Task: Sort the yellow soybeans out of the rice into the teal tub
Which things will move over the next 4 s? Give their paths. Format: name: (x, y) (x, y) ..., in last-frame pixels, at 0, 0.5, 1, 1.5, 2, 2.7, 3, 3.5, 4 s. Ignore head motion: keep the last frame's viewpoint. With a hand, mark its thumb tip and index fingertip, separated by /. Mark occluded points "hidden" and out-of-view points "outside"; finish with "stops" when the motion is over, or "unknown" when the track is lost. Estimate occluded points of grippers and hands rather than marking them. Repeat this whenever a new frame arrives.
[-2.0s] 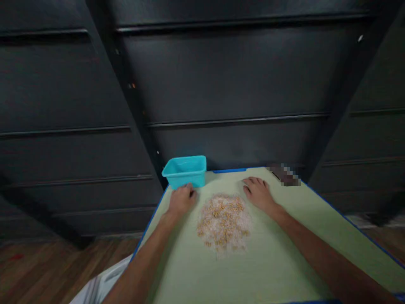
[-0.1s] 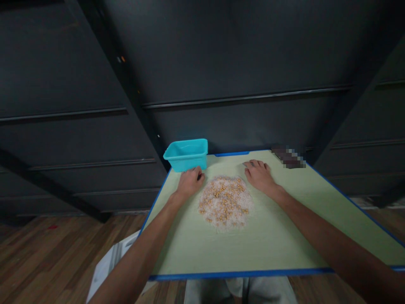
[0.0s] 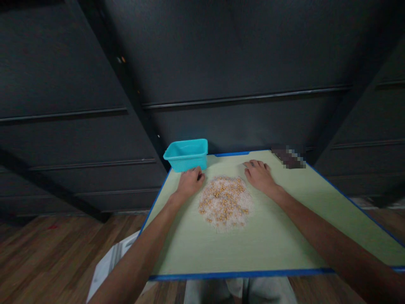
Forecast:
clear plastic protractor: (244, 165) (244, 165) (244, 165) (244, 165) (248, 160) (254, 161) (248, 164) (244, 159) (239, 165)
left hand: (202, 175)/(202, 177) (202, 175)/(202, 177) (202, 175)/(202, 177) (202, 176)/(202, 177) (202, 175)/(202, 177) (200, 173)/(201, 176) (192, 164)/(184, 153) (189, 159)/(186, 160) (188, 162)/(181, 161)
right hand: (248, 170)/(245, 165) (248, 170)/(245, 165) (247, 170)/(244, 165) (247, 169)/(242, 166) (251, 161)/(247, 160) (250, 159)/(248, 159) (247, 158)/(249, 157) (245, 159)/(250, 159) (243, 166)/(241, 163)

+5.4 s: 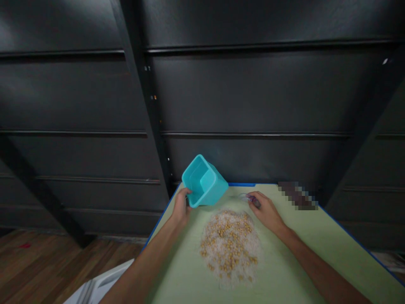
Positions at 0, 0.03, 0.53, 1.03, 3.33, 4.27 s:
teal plastic tub: (204, 182) (203, 181) (205, 184) (200, 187) outside hidden
clear plastic protractor: (246, 198) (246, 197) (247, 197) (246, 198) (249, 202) (221, 253)
left hand: (191, 191)/(192, 188) (190, 190)/(192, 187) (187, 184)/(196, 184) (181, 183)/(191, 184) outside unknown
right hand: (251, 201)/(246, 198) (251, 201)/(246, 198) (250, 201)/(247, 197) (250, 201)/(246, 197) (255, 203)/(251, 200) (226, 247)/(217, 244)

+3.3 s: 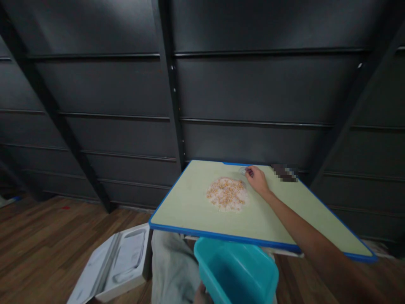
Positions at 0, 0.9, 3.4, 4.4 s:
teal plastic tub: (237, 272) hidden (217, 277) (217, 278)
clear plastic protractor: (243, 172) (219, 191) (217, 205) (216, 206)
right hand: (247, 172)/(244, 170) (222, 187)/(217, 186) (217, 201)/(213, 199) (217, 202)/(211, 200)

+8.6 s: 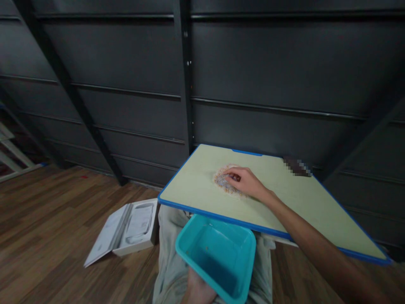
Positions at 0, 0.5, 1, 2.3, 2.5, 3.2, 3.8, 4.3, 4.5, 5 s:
clear plastic protractor: (225, 181) (223, 185) (221, 188) (217, 206) (217, 206) (226, 179) (224, 181) (222, 184) (221, 185) (221, 188)
small bunch of yellow soybeans: hidden (226, 193) (225, 196) (215, 217) (210, 242) (202, 233) stops
right hand: (227, 178)/(222, 176) (225, 181)/(219, 180) (223, 184)/(217, 182) (217, 204)/(214, 200) (216, 203)/(213, 199) (229, 176)/(225, 172) (225, 177)/(220, 174) (223, 180)/(217, 178) (223, 181)/(217, 178) (222, 185)/(216, 182)

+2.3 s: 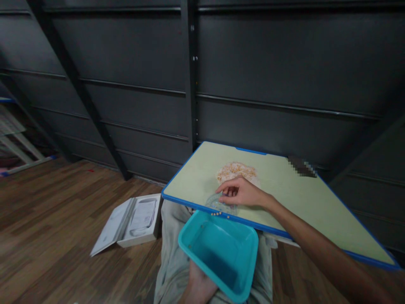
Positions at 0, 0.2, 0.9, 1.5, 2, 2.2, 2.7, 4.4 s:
clear plastic protractor: (220, 203) (220, 203) (229, 177) (227, 179) (224, 182) (224, 183) (224, 186) (228, 201)
small bunch of yellow soybeans: (218, 215) (211, 239) (204, 229) (202, 227) (202, 227) (202, 227) (202, 226) hidden
left hand: (209, 242)/(214, 242) (211, 244)/(212, 249) (210, 244)/(217, 243) (211, 245)/(216, 246) (209, 242)/(219, 241) (211, 244)/(219, 242) (205, 234)/(222, 238) unknown
right hand: (219, 202)/(216, 198) (219, 201)/(216, 197) (232, 174)/(228, 170) (229, 175)/(223, 172) (226, 178)/(220, 176) (226, 179)/(220, 176) (225, 183)/(219, 179) (228, 196)/(230, 194)

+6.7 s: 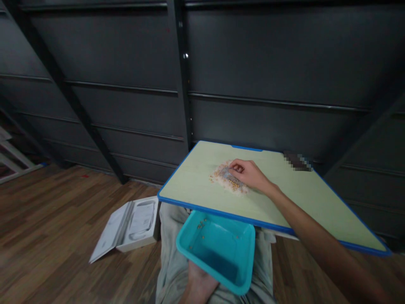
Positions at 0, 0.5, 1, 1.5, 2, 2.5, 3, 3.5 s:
clear plastic protractor: (228, 175) (227, 179) (224, 182) (222, 186) (221, 189) (220, 191) (219, 194) (219, 203)
left hand: (210, 239)/(213, 245) (211, 238)/(210, 247) (208, 241)/(215, 239) (209, 241)/(218, 238) (209, 241)/(219, 237) (210, 241)/(217, 238) (209, 238)/(217, 237) (208, 235)/(218, 233)
right hand: (231, 171)/(229, 171) (227, 174)/(226, 175) (225, 178)/(221, 178) (223, 182)/(219, 180) (220, 184)/(217, 183) (219, 187)/(216, 185) (218, 190)/(215, 187) (218, 199)/(220, 197)

